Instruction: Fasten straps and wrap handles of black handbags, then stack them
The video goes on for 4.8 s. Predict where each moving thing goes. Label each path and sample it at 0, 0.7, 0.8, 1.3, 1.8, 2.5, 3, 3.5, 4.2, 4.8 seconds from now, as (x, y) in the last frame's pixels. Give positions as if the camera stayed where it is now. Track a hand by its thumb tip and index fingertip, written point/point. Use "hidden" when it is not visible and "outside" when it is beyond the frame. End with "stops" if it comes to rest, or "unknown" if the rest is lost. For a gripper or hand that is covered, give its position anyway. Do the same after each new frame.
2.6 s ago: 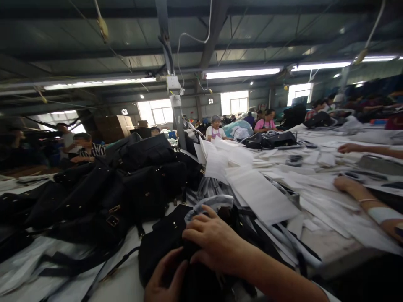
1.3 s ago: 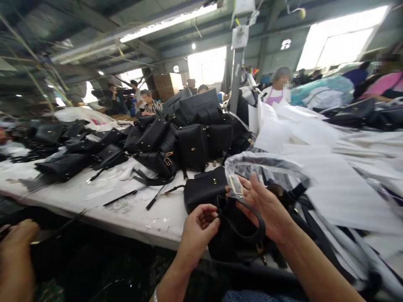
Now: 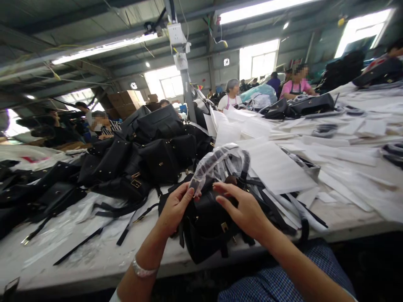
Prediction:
black handbag with gold buckle strap: (211, 220) (259, 215) (261, 211) (265, 209) (275, 212) (270, 212) (269, 211) (269, 210) (268, 209) (273, 216)
clear plastic handle sleeve: (219, 155) (210, 152) (206, 158) (206, 170) (214, 163) (208, 171) (211, 165) (213, 166) (196, 171) (207, 168)
left hand: (195, 189)/(200, 193) (234, 190)/(235, 187) (246, 211)/(245, 201) (253, 206)/(244, 204) (259, 193)/(254, 199) (260, 217)/(255, 207) (262, 209)/(252, 201) (260, 209)/(250, 200) (206, 173)/(215, 168) (242, 179)/(249, 179)
right hand: (214, 202)/(210, 190) (257, 185)/(251, 185) (259, 186)/(253, 187) (276, 227)/(271, 214) (276, 226)/(273, 224) (283, 231)/(275, 229) (295, 236)/(287, 232) (320, 245)/(310, 240) (289, 232)/(284, 232) (276, 230)/(272, 229)

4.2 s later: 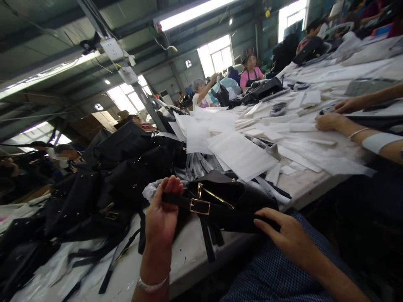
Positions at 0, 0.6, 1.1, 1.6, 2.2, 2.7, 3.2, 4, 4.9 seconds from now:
black handbag with gold buckle strap: (230, 204) (231, 211) (261, 213) outside outside (270, 276) (266, 265) (252, 259) (256, 222)
clear plastic handle sleeve: (151, 190) (165, 182) hidden hidden outside (381, 243) (377, 229) (390, 236) outside
left hand: (165, 187)/(171, 180) (190, 186)/(200, 182) unknown
right hand: (254, 218)/(251, 219) (242, 221)/(242, 220) (262, 294)/(256, 285) outside (325, 250)/(298, 228) (280, 242)/(263, 214) (281, 234)/(272, 215) (275, 229)/(257, 208) (265, 210)/(261, 215)

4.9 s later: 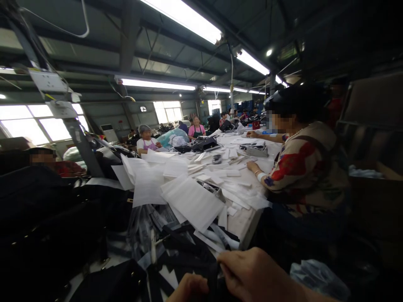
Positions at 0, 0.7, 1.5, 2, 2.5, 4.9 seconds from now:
black handbag with gold buckle strap: (220, 289) outside outside outside outside hidden
clear plastic handle sleeve: (318, 279) (308, 300) outside outside outside hidden
right hand: (225, 268)/(223, 277) (216, 225)/(209, 243) (216, 286)/(200, 273) outside (224, 293)/outside unknown

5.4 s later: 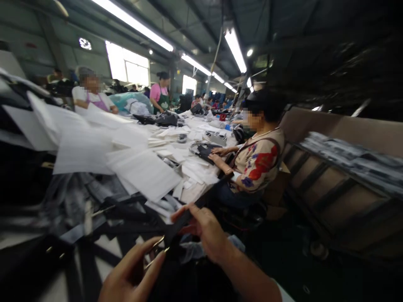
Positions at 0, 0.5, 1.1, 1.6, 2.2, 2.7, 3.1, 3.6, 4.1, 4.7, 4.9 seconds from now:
black handbag with gold buckle strap: (192, 281) (188, 288) (202, 281) (204, 274) (205, 280) (211, 276) (211, 277) (214, 278) (206, 274) (201, 269) (208, 270)
clear plastic handle sleeve: (217, 247) hidden hidden (214, 244) (221, 241) (228, 239) (222, 247) (226, 247) (224, 237) (223, 225) (227, 229)
left hand: (165, 258)/(163, 243) (182, 253)/(177, 246) (204, 239)/(204, 247) (208, 238)/(204, 249) (209, 242)/(200, 251) (207, 254)/(203, 237) (198, 238)/(198, 231) (204, 243)/(203, 232) (184, 236)/(184, 235) (165, 231)/(165, 214) (217, 243)/(213, 223)
right hand: (190, 204)/(177, 215) (197, 203)/(192, 209) (220, 200)/(223, 204) (222, 215)/(214, 216) (210, 235)/(204, 229) (266, 196)/(255, 188) (236, 216)/(239, 226) (229, 219)/(234, 231) (201, 247)/(198, 232) (211, 205)/(212, 201) (223, 199)/(224, 195)

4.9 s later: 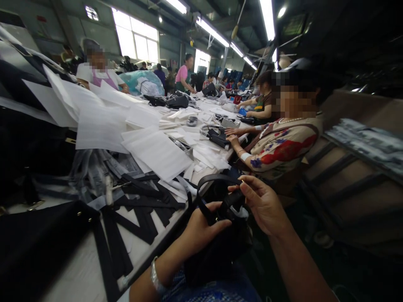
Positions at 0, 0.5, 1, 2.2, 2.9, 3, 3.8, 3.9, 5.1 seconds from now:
black handbag with gold buckle strap: (219, 247) (227, 285) (223, 293) (218, 266) (208, 259) (207, 258) (208, 250) (207, 249) (208, 261)
clear plastic handle sleeve: (241, 213) (278, 270) (275, 259) (262, 253) (256, 252) (254, 255) (249, 247) (246, 246) (246, 244)
left hand: (229, 225)/(225, 205) (258, 274)/(247, 252) (257, 292)/(244, 263) outside/(244, 272) outside/(233, 285) outside/(231, 294) outside/(217, 284) outside/(216, 281) (150, 257)/(143, 252)
right hand: (240, 183)/(240, 180) (346, 263)/(317, 274) (373, 226)/(335, 213) (259, 275)/(274, 301) (244, 290)/outside (240, 298)/outside (218, 285)/outside (218, 288)/outside (228, 251)/(233, 299)

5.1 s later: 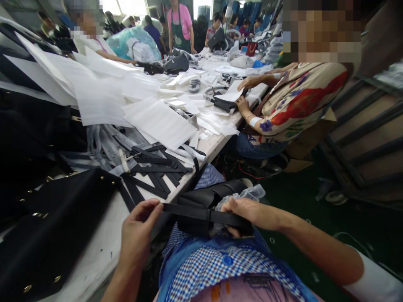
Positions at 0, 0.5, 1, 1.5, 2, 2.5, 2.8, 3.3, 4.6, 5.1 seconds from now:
black handbag with gold buckle strap: (211, 208) (192, 206) (135, 196) (118, 201) (109, 204) (131, 206) (134, 203) (138, 196) (135, 194) (135, 176)
clear plastic handle sleeve: (247, 195) (237, 174) (193, 169) (141, 162) (137, 134) (138, 142) (136, 130) (130, 120) (103, 118) (80, 89)
left hand: (162, 206)/(158, 204) (135, 211)/(137, 204) (60, 228)/(73, 215) (30, 170)/(45, 163) (51, 173)/(66, 158) (84, 166)/(89, 150) (72, 153)/(99, 145) (50, 151)/(78, 138) (44, 157)/(87, 166) (62, 126)/(92, 136)
right hand: (227, 199)/(232, 233) (192, 141)/(218, 161) unknown

